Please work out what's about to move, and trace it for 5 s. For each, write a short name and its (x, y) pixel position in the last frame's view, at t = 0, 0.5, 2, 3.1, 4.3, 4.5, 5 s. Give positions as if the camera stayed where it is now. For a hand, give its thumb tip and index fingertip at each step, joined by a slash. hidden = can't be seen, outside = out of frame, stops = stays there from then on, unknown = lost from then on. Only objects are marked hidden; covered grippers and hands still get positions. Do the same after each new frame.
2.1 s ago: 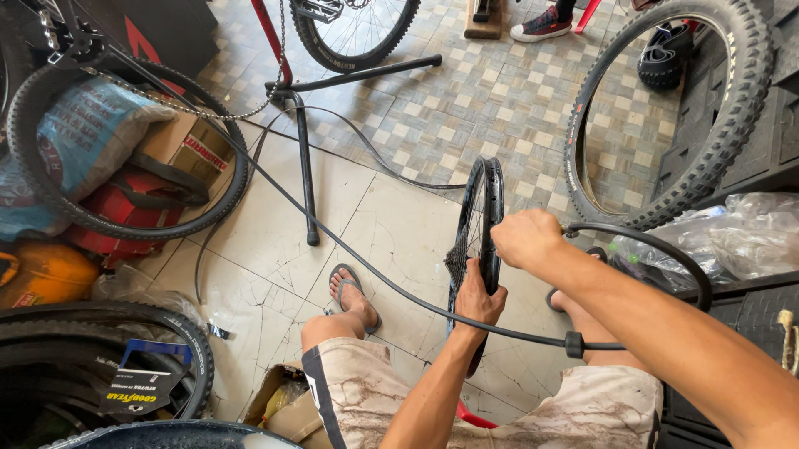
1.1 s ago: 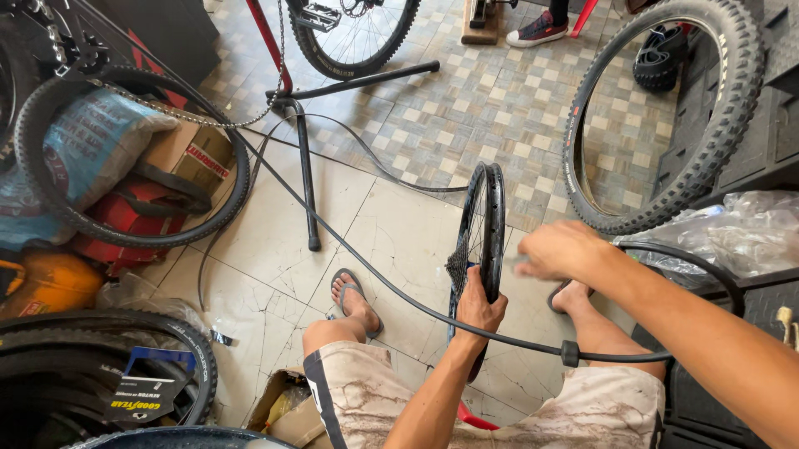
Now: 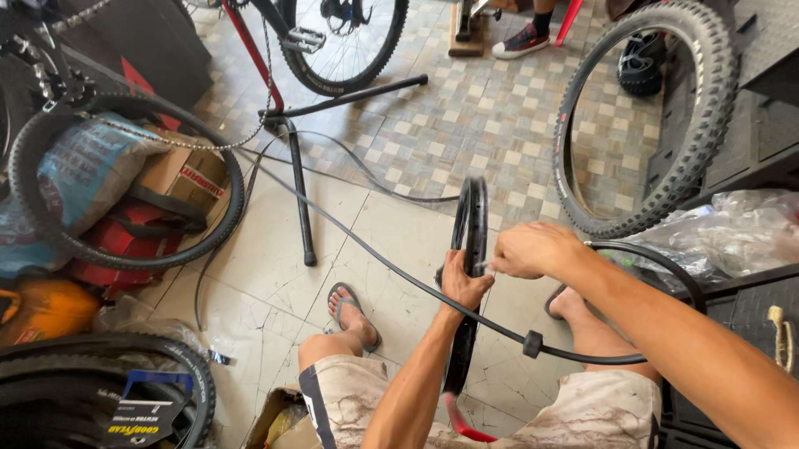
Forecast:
air blow gun with black hose: (524, 256) (531, 255) (531, 240) (540, 250) (532, 262) (524, 267) (525, 262)
left hand: (487, 280)/(475, 264) (495, 299)/(479, 292) (491, 298)/(471, 268) (474, 264)/(460, 257) (491, 307)/(472, 297) stops
right hand: (498, 265)/(515, 266) (507, 260)/(522, 259) (513, 251)/(518, 251) (502, 254)/(521, 251) (502, 275)/(519, 273) (494, 281)/(510, 277) (493, 270)/(511, 270)

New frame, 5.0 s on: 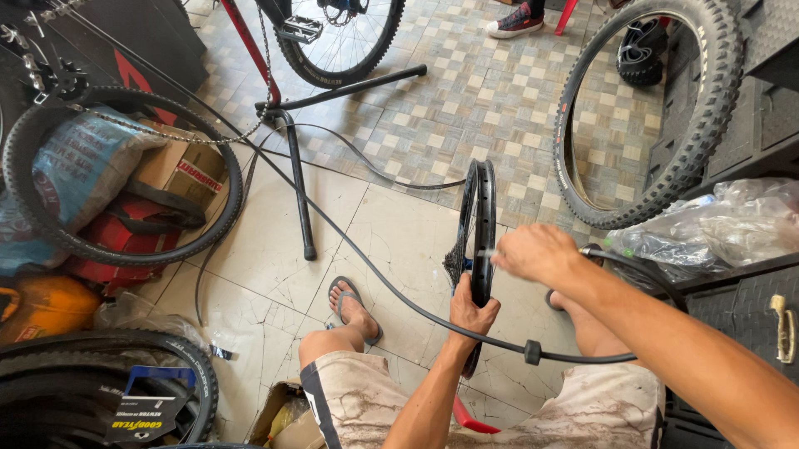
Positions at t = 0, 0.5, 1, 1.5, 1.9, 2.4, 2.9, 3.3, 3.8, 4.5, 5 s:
black bicycle wheel without tire: (473, 264) (475, 270) (466, 278) (473, 280) (475, 282) (476, 279) (475, 282) (473, 269) (480, 267) stops
air blow gun with black hose: (527, 253) (529, 214) (524, 247) (538, 225) (541, 233) (542, 277) (538, 268) (548, 228) (539, 250) (545, 237) (542, 251)
left hand: (491, 297)/(474, 290) (492, 313)/(476, 302) (495, 267)/(455, 219) (504, 275)/(475, 240) (505, 276)/(478, 245) (470, 244)/(491, 254) (492, 246)/(462, 235) (489, 262)/(474, 249) (494, 292)/(476, 289) (500, 294)/(483, 291) (503, 293)/(485, 287)
right hand: (495, 262)/(513, 261) (498, 218)/(518, 219) (495, 269)/(514, 261) (515, 240)/(523, 238) (513, 256)/(528, 248) (516, 296)/(530, 291) (506, 287)/(526, 281) (508, 236)/(529, 239) (503, 257)/(515, 255) (517, 245)/(533, 244) (518, 270)/(536, 266)

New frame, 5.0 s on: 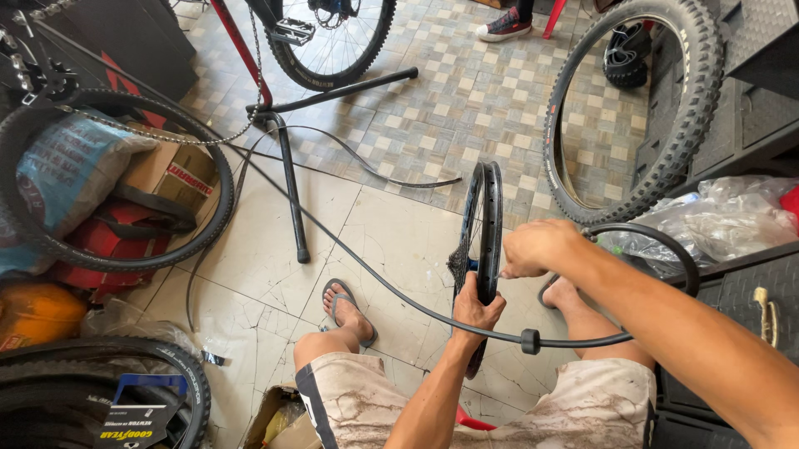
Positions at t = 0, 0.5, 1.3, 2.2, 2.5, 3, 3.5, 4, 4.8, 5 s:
black bicycle wheel without tire: (478, 267) (477, 266) (477, 268) (471, 286) (470, 267) (465, 290) (471, 291) (476, 278) (476, 286) (474, 286)
air blow gun with black hose: (537, 252) (531, 253) (528, 260) (551, 242) (539, 250) (536, 257) (533, 257) (540, 248) (546, 241) (549, 231)
left hand: (498, 294)/(481, 289) (500, 292)/(481, 287) (501, 293)/(482, 286) (487, 263)/(473, 245) (484, 292)/(470, 267) (485, 262)/(463, 233) (495, 267)/(470, 245) (491, 309)/(472, 283) (492, 283)/(476, 254) (494, 284)/(476, 254)
right hand: (513, 270)/(531, 267) (504, 271)/(520, 264) (499, 278)/(517, 273) (512, 252)/(533, 251) (505, 260)/(522, 259) (502, 267)/(517, 264) (499, 267)/(514, 264) (501, 254)/(521, 253) (512, 250)/(530, 247) (517, 237)/(535, 235)

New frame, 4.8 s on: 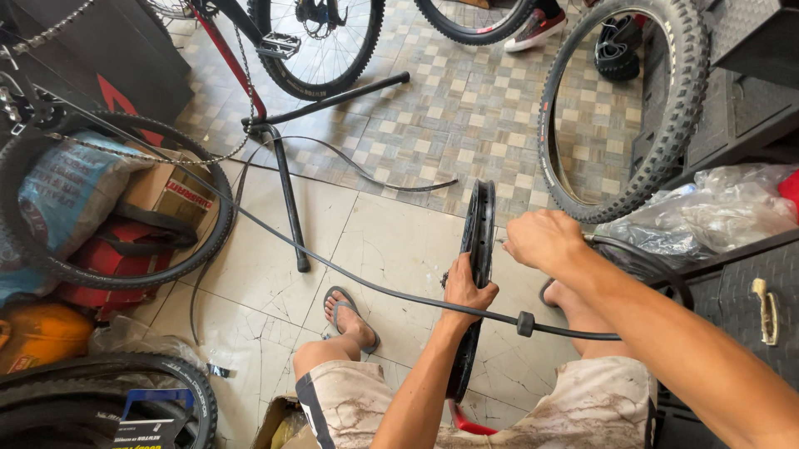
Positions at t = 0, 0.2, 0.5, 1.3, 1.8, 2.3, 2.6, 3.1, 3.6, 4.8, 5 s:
black bicycle wheel without tire: (472, 287) (470, 287) (471, 285) (469, 261) (467, 281) (468, 279) (469, 281) (472, 283) (470, 273) stops
air blow gun with black hose: (539, 239) (542, 229) (544, 224) (545, 243) (545, 268) (535, 235) (532, 225) (542, 253) (541, 304) (542, 282) (528, 263)
left hand: (488, 284)/(471, 255) (490, 284)/(471, 255) (491, 284)/(472, 253) (483, 294)/(471, 270) (493, 283)/(469, 257) (501, 295)/(477, 266) (504, 298)/(482, 268) (508, 297)/(487, 267) (472, 241)/(480, 257) stops
right hand: (505, 250)/(524, 246) (511, 237)/(528, 234) (510, 232)/(527, 231) (515, 252)/(527, 242) (513, 282)/(524, 271) (512, 251)/(527, 245) (519, 240)/(526, 240) (524, 283)/(534, 273) (510, 329)/(531, 317) (513, 292)/(526, 291) (504, 271)/(520, 267)

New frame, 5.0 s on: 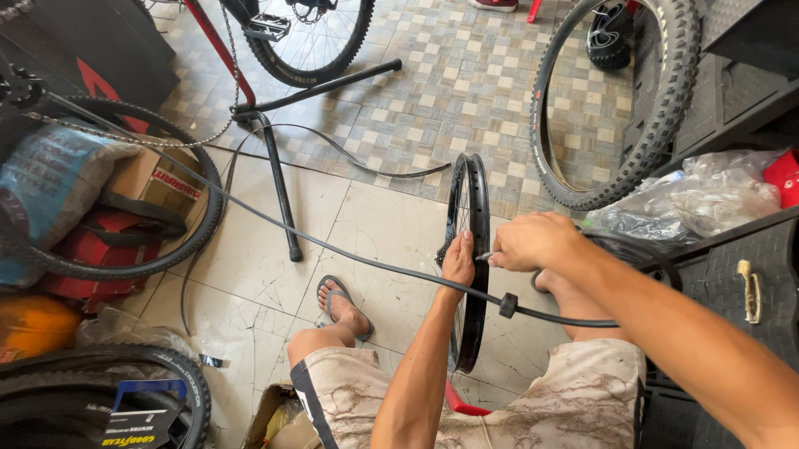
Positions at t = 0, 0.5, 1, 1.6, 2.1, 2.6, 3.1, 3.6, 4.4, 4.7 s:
black bicycle wheel without tire: (467, 262) (462, 267) (461, 274) (446, 289) (466, 252) (470, 253) (468, 253) (469, 264) stops
air blow gun with black hose: (524, 248) (514, 219) (524, 209) (521, 220) (522, 229) (540, 239) (535, 246) (529, 223) (521, 233) (526, 241)
left hand: (467, 232)/(474, 247) (456, 248)/(460, 266) (452, 263)/(457, 276) (465, 240)/(447, 227) (480, 259)/(462, 239) (470, 241)/(482, 231) (468, 237)/(484, 231) (470, 263)/(485, 281) (469, 266)/(485, 287) (467, 267)/(480, 288)
right hand: (501, 256)/(516, 252) (486, 234)/(503, 232) (492, 216)/(510, 217) (498, 232)/(504, 224) (492, 241)/(505, 236) (514, 253)/(524, 251) (509, 267)/(521, 260) (508, 242)/(519, 239) (495, 249)/(514, 244) (498, 261)/(512, 255)

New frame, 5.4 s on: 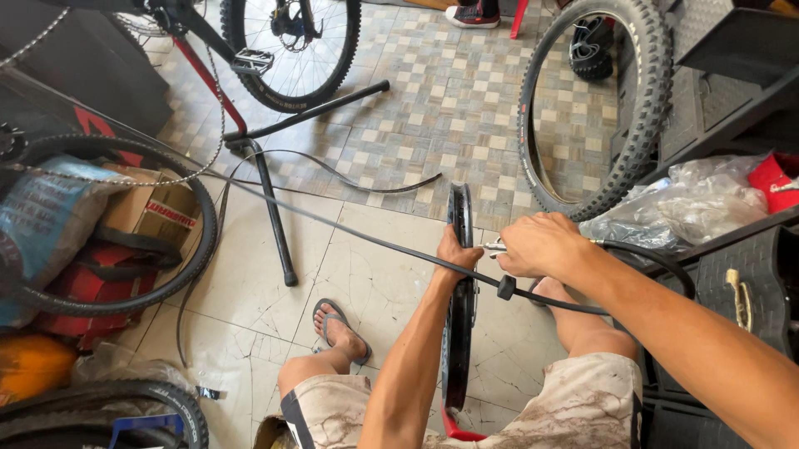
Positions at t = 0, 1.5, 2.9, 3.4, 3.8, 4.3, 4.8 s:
black bicycle wheel without tire: (459, 293) (457, 272) (458, 271) (458, 288) (457, 292) stops
air blow gun with black hose: (527, 248) (512, 254) (513, 250) (510, 251) (504, 256) (511, 244) (506, 224)
left hand: (480, 248)/(455, 225) (480, 287)/(461, 260) (478, 289)/(462, 259) (484, 297)/(452, 284) (478, 282)/(459, 255) (480, 287)/(462, 263) (485, 291)/(467, 267)
right hand: (507, 261)/(520, 252) (501, 269)/(505, 268) (485, 266)/(501, 261) (482, 266)/(498, 262) (476, 270)/(496, 266) (490, 260)/(503, 256) (495, 238)/(497, 238)

